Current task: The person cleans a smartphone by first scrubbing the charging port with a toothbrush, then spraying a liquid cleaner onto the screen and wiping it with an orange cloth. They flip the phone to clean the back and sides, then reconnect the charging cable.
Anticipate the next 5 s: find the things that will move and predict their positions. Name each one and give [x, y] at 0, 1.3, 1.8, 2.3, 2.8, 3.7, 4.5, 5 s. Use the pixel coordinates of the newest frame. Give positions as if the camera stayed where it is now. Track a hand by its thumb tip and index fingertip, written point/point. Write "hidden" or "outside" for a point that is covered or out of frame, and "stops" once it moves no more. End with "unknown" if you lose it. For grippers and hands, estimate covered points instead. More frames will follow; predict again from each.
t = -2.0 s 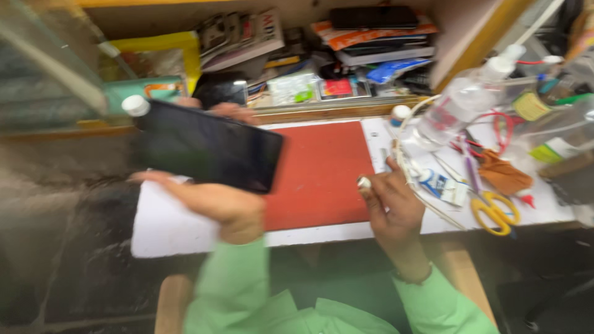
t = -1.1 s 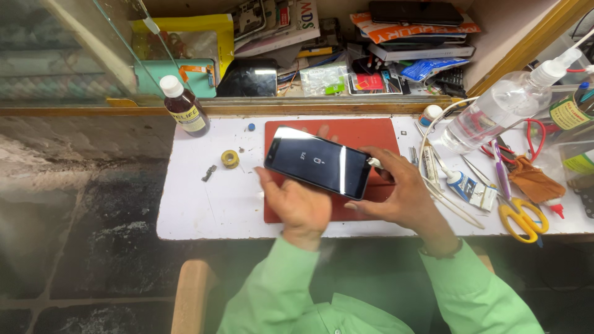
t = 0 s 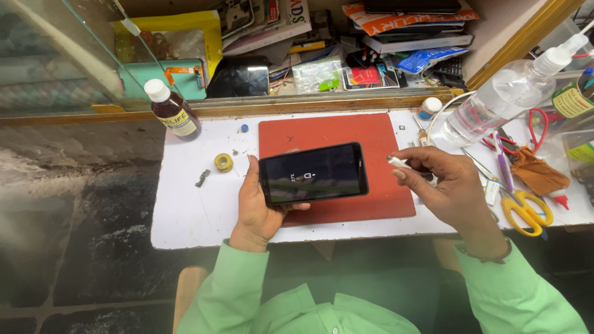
black smartphone: [313, 174] [312, 169] [310, 173] [313, 176] [307, 179] [303, 178] [358, 166] [360, 166]
white charging cable: [429, 139] [428, 137] [428, 128] [423, 126] [432, 126] [425, 108] [405, 122] [422, 143]
left hand: [247, 155]/[296, 150] [246, 156]/[294, 149] [249, 159]/[283, 156] [251, 159]/[286, 156] [263, 158]/[286, 155] [278, 155]/[296, 161] [352, 176]/[347, 156] [352, 176]/[348, 159]
right hand: [396, 175]/[394, 155] [405, 167]/[402, 153] [393, 173]/[388, 158] [385, 176]/[378, 160] [385, 188]/[379, 169] [368, 199]/[362, 157] [376, 175]/[381, 157] [437, 169]/[441, 155]

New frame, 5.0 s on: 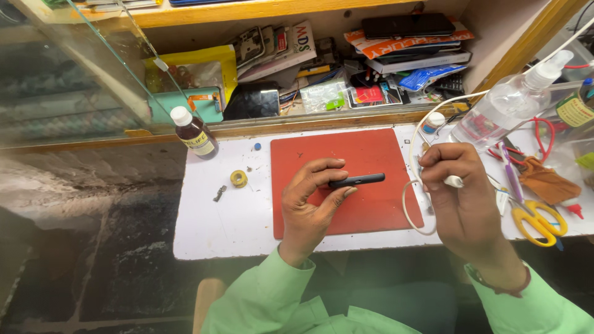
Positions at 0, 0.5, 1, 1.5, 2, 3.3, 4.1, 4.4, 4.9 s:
black smartphone: [356, 180] [359, 181] [361, 182] [361, 180] [359, 180] [359, 185] [353, 188] stops
white charging cable: [411, 158] [428, 146] [423, 151] [412, 150] [423, 150] [413, 213] [400, 220] [395, 222] [391, 223]
left hand: [350, 190]/[345, 174] [354, 192]/[347, 174] [354, 193]/[349, 176] [355, 190]/[349, 173] [353, 190]/[348, 173] [355, 195]/[349, 178] [360, 200]/[352, 181] [360, 201]/[355, 182] [360, 201]/[355, 184]
right hand: [427, 181]/[428, 168] [409, 198]/[414, 167] [406, 194]/[401, 177] [413, 198]/[409, 182] [417, 190]/[412, 177] [389, 195]/[388, 176] [380, 194]/[375, 180] [383, 199]/[375, 187] [384, 198]/[371, 186]

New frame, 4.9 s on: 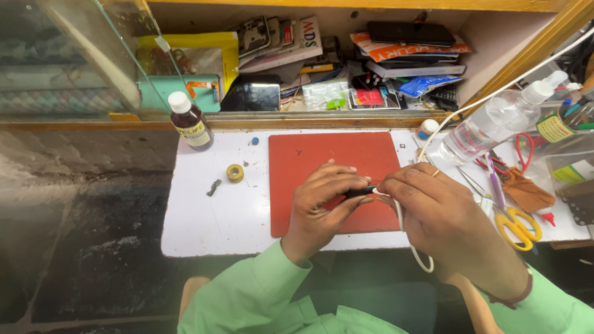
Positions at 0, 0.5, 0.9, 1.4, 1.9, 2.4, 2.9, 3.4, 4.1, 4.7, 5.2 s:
black smartphone: [364, 191] [375, 214] [380, 203] [386, 203] [355, 185] [350, 177] [347, 168] [349, 172] [335, 181] stops
white charging cable: [402, 223] [425, 243] [432, 229] [455, 230] [445, 193] [441, 183] [438, 173] [441, 173] [429, 173] stops
syringe of amber paste with white label: [429, 169] [429, 169] [429, 169] [429, 169] [429, 169] [429, 169] [429, 169] [429, 169] [421, 164] [325, 159] [254, 153]
left hand: [367, 201]/[364, 184] [371, 200]/[369, 183] [370, 204]/[366, 186] [384, 238]/[360, 182] [326, 213]/[302, 152] [318, 207]/[296, 149] [317, 203]/[291, 147] [315, 206]/[293, 148] [288, 171]/[281, 159] [306, 184]/[294, 154] [257, 164]/[252, 148]
right hand: [395, 198]/[385, 186] [398, 195]/[389, 178] [412, 298]/[420, 286] [406, 220]/[386, 202] [399, 191]/[373, 190] [393, 180]/[371, 179] [393, 184]/[372, 178] [386, 194]/[372, 186] [417, 172]/[426, 165] [319, 162]/[315, 155] [304, 120]/[294, 115]

